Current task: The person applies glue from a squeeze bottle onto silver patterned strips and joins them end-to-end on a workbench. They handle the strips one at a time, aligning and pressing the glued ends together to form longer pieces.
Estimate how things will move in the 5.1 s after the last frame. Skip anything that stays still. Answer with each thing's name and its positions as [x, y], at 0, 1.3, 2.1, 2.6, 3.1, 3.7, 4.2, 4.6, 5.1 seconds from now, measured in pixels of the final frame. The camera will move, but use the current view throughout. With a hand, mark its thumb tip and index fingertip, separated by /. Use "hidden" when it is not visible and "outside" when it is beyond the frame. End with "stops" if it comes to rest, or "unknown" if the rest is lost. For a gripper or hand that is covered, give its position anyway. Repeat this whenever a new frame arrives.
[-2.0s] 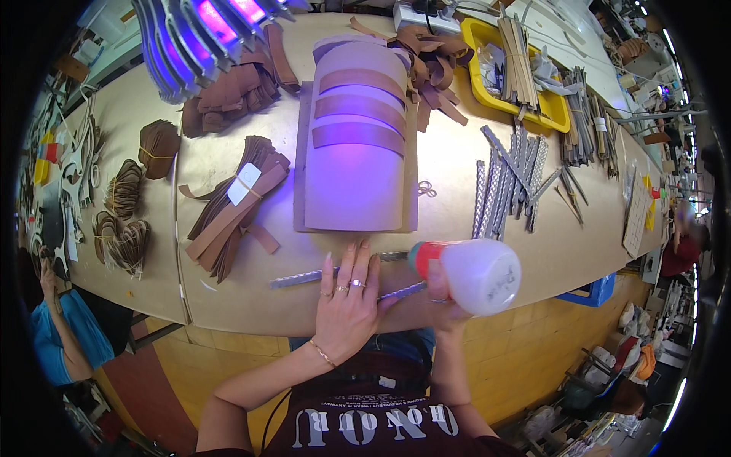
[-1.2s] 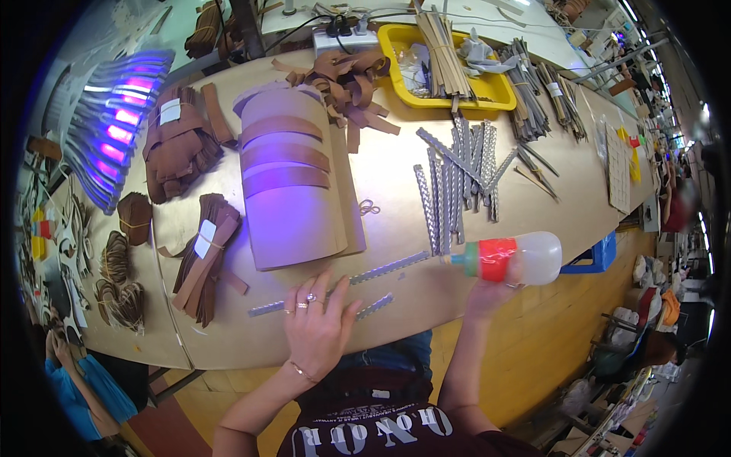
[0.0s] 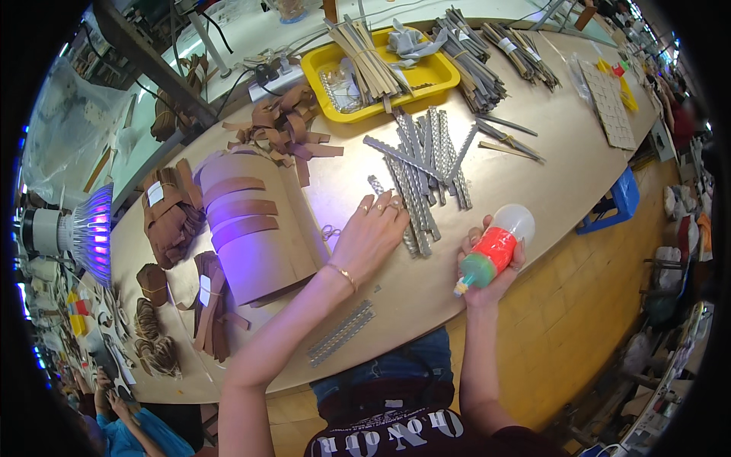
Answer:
glue squeeze bottle with red label: [497, 246] [479, 233] [399, 261] [420, 258] [503, 233] [522, 234] [519, 236] [518, 236] [501, 236]
silver patterned strip: [395, 215] [379, 262] [354, 276] [369, 271] [381, 264] [382, 272] [375, 304] stops
silver patterned strip: hidden [422, 193] [422, 193] [422, 193] [422, 193] [422, 193] [422, 193] [422, 200] [379, 261]
left hand: [388, 224]/[396, 211] [355, 321]/[331, 286] [366, 314]/[340, 280] [368, 314]/[340, 279] [360, 313]/[336, 284] [356, 297]/[350, 285] [372, 259]/[371, 240] [396, 204]/[396, 190] [361, 289]/[355, 268]
right hand: [522, 242]/[487, 217] [445, 232]/[471, 217] [358, 270]/[370, 255] [379, 263]/[394, 246] [507, 227]/[512, 214] [545, 232]/[516, 207] [541, 233]/[511, 210] [540, 233]/[511, 210] [511, 232]/[507, 215]

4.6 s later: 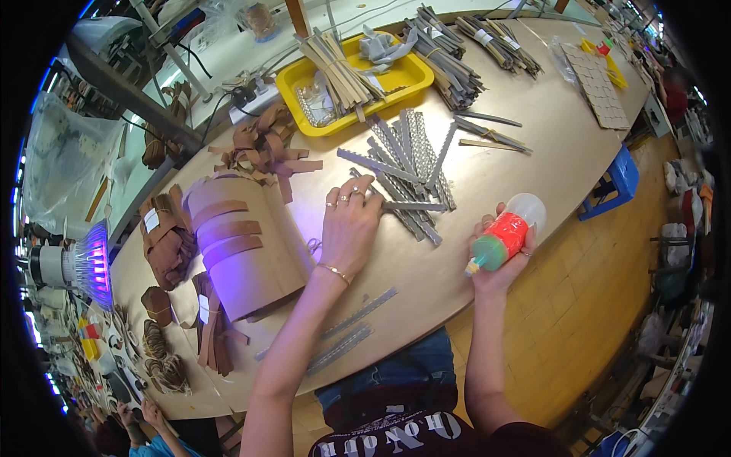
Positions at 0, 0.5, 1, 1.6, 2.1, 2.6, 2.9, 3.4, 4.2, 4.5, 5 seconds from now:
glue squeeze bottle with red label: [508, 232] [490, 234] [444, 221] [414, 249] [378, 285] [447, 231] [501, 218] [502, 222] [499, 221] [479, 236] [456, 237]
silver patterned strip: [405, 206] [368, 269] [368, 275] [371, 278] [375, 274] [380, 271] [369, 271] [363, 293] [380, 294] stops
silver patterned strip: hidden [378, 202] [378, 202] [378, 202] [378, 202] [378, 202] [378, 202] [378, 202] [390, 255] [380, 268] [362, 277]
left hand: [380, 212]/[378, 198] [352, 299]/[344, 278] [346, 335]/[328, 312] [358, 332]/[332, 305] [357, 333]/[334, 308] [356, 331]/[332, 307] [349, 327]/[328, 303] [348, 309]/[341, 295] [378, 266]/[373, 257] [370, 281]/[365, 272] [340, 323]/[328, 301]
right hand: [532, 227]/[499, 206] [499, 230]/[496, 211] [405, 225]/[434, 206] [377, 254]/[394, 241] [342, 311]/[363, 267] [415, 231]/[435, 218] [519, 210]/[502, 196] [525, 212]/[492, 197] [521, 212]/[490, 196] [485, 231]/[481, 214] [419, 239]/[451, 218]

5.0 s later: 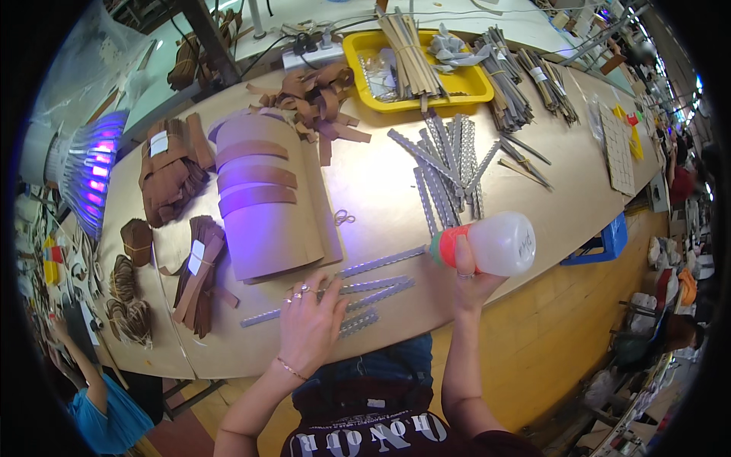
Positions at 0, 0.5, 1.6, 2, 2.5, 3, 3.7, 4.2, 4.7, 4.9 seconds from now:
glue squeeze bottle with red label: [484, 246] [483, 246] [436, 258] [496, 245] [520, 251] [516, 247] [524, 231] [529, 238] [529, 237] [535, 251]
silver patterned strip: [383, 262] [380, 264] [368, 266] [385, 262] [389, 260] [389, 262] [389, 259] [391, 253] [396, 279] [396, 279]
left hand: [344, 304]/[337, 279] [344, 310]/[336, 282] [349, 305]/[341, 279] [349, 306]/[339, 281] [363, 283]/[359, 264] [364, 279]/[358, 272] [364, 278]/[357, 269] [363, 275]/[361, 265] [394, 234]/[403, 210] [407, 237]/[413, 206]
right hand: [452, 238]/[482, 227] [453, 236]/[479, 227] [395, 259]/[418, 245] [482, 235]/[498, 228] [542, 251]/[518, 226] [538, 243]/[512, 222] [532, 217]/[553, 217] [537, 234]/[555, 234] [527, 234]/[529, 226] [546, 256]/[527, 238]

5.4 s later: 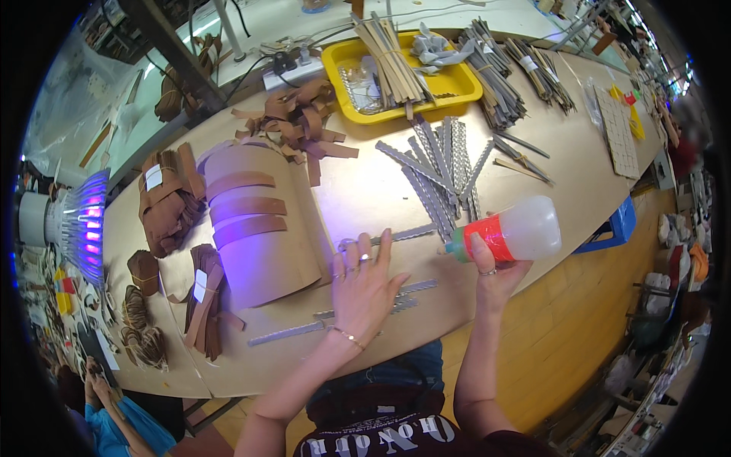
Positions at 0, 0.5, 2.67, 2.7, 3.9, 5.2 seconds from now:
glue squeeze bottle with red label: [507, 234] [495, 223] [457, 240] [457, 240] [453, 239] [401, 261]
silver patterned strip: [391, 238] [404, 253] [368, 272] [369, 272] [370, 265] hidden
small bunch of rubber bands: [345, 244] hidden [325, 169] stops
left hand: [402, 276]/[384, 234] [412, 297]/[389, 253] [348, 298]/[353, 275] [348, 302]/[353, 279] [346, 302]/[347, 276] [345, 307]/[345, 277]
right hand: [472, 236]/[513, 214] [453, 223]/[502, 203] [415, 241]/[442, 225] [415, 243]/[441, 227] [405, 244]/[435, 225] [362, 270]/[404, 231]

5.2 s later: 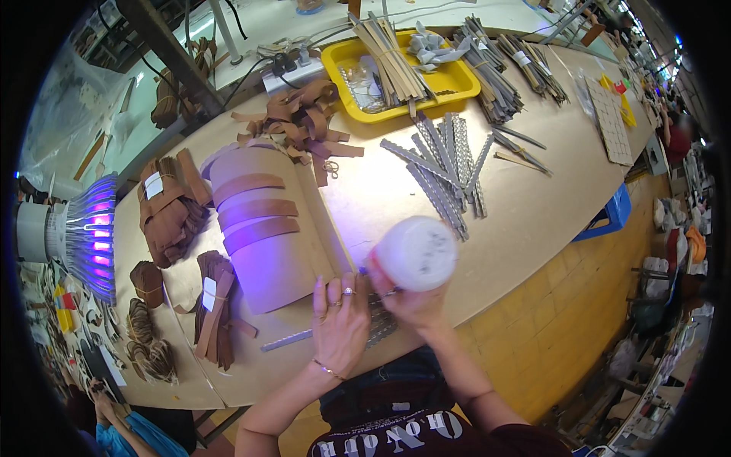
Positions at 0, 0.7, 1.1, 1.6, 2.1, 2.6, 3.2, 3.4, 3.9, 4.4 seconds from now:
glue squeeze bottle with red label: [411, 256] [530, 234] [529, 237] [528, 235] [472, 236] [517, 194] [522, 227] [515, 226] [482, 235] [479, 235]
silver patterned strip: hidden [412, 249] [414, 283] stops
silver patterned strip: [420, 163] [420, 163] [420, 163] [420, 169] [404, 170] [392, 231] [417, 250] [419, 252] [413, 257] [404, 260]
pile of silver patterned strips: [444, 168] [444, 168] [444, 168] [444, 168] [448, 157] [462, 147] [465, 152] stops
left hand: [357, 305]/[356, 275] [392, 271]/[387, 254] [393, 291]/[396, 276] [419, 177]/[421, 173] [414, 180]/[423, 169] [408, 251]/[405, 227] [435, 302]/[409, 258] [437, 305]/[409, 260] [432, 306]/[408, 261] [400, 311]/[378, 271]
right hand: [372, 268]/[413, 227] [546, 233]/[528, 210] [544, 240]/[524, 211] [544, 238]/[520, 208] [492, 236]/[444, 211] [527, 197]/[497, 180] [496, 225]/[526, 210] [480, 225]/[512, 210] [444, 235]/[465, 222] [438, 237]/[467, 217]

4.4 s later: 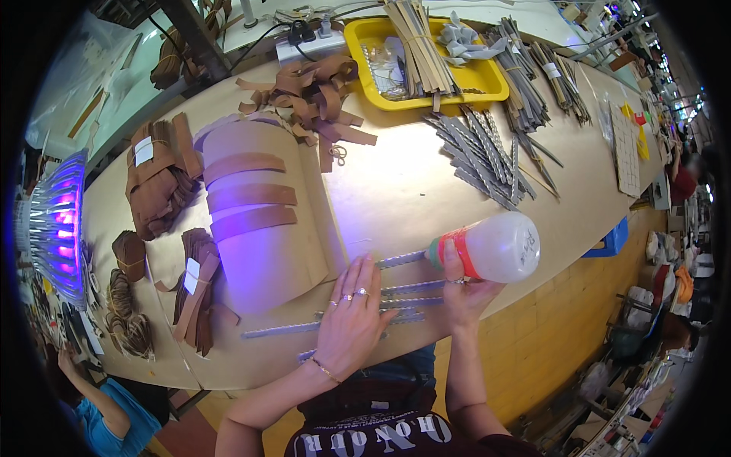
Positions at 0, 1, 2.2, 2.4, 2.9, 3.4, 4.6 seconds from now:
glue squeeze bottle with red label: [487, 249] [516, 247] [541, 244] [539, 244] [538, 249] [541, 245] [469, 222]
silver patterned strip: hidden hidden [484, 192] [428, 195] [425, 208] [430, 226] [399, 226]
left hand: [391, 313]/[374, 269] [389, 308]/[373, 271] [465, 197]/[472, 190] [446, 240]/[453, 230] [394, 206]/[409, 183] [392, 249]/[400, 232] [368, 260]/[381, 221]
right hand: [443, 245]/[477, 228] [482, 236]/[506, 230] [552, 248]/[537, 229] [553, 248]/[537, 229] [539, 249]/[536, 233] [528, 242]/[546, 230] [419, 218]/[435, 207]

